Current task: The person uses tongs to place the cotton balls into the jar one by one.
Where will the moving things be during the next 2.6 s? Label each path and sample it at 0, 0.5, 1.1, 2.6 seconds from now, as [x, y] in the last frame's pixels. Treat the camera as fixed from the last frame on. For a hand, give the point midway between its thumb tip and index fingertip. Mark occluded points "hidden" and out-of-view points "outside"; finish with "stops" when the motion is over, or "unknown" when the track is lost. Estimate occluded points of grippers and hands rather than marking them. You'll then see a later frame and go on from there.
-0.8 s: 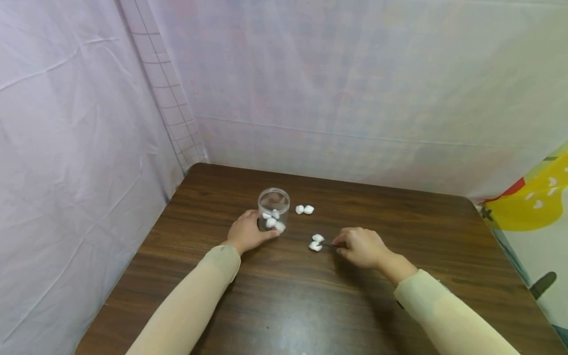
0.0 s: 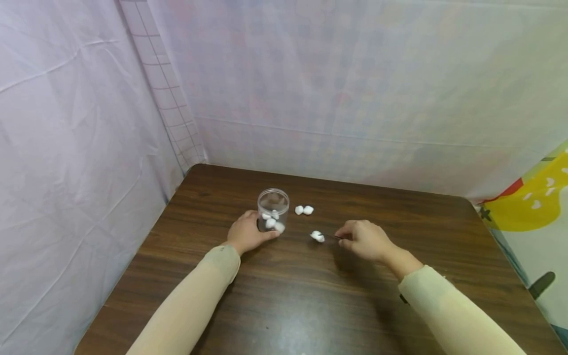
metal tweezers: [333, 237] [333, 233] [329, 216] [293, 197]
white cotton ball: [316, 235] [317, 230] [313, 216] [277, 198]
right hand: [344, 238] [345, 233] [340, 218] [306, 199]

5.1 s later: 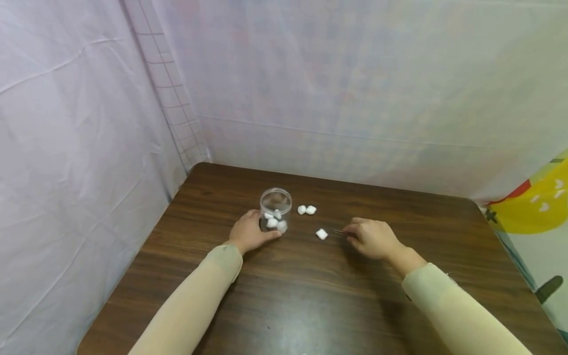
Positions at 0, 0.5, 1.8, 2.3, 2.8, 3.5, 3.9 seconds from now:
metal tweezers: [340, 233] [338, 232] [335, 233] [335, 232] [335, 223] [307, 191] [294, 195]
white cotton ball: [321, 234] [321, 234] [321, 234] [322, 234] [322, 226] [293, 193] [279, 199]
right hand: [352, 234] [351, 234] [347, 235] [348, 233] [349, 224] [321, 193] [308, 195]

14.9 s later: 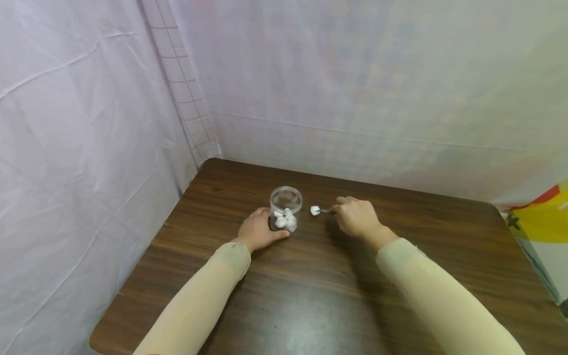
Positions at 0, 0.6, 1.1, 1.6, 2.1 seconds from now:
metal tweezers: [327, 211] [334, 212] [331, 205] [320, 197] [308, 198]
white cotton ball: [315, 210] [321, 211] [318, 204] [305, 196] [292, 197]
right hand: [341, 212] [350, 213] [347, 205] [336, 197] [324, 197]

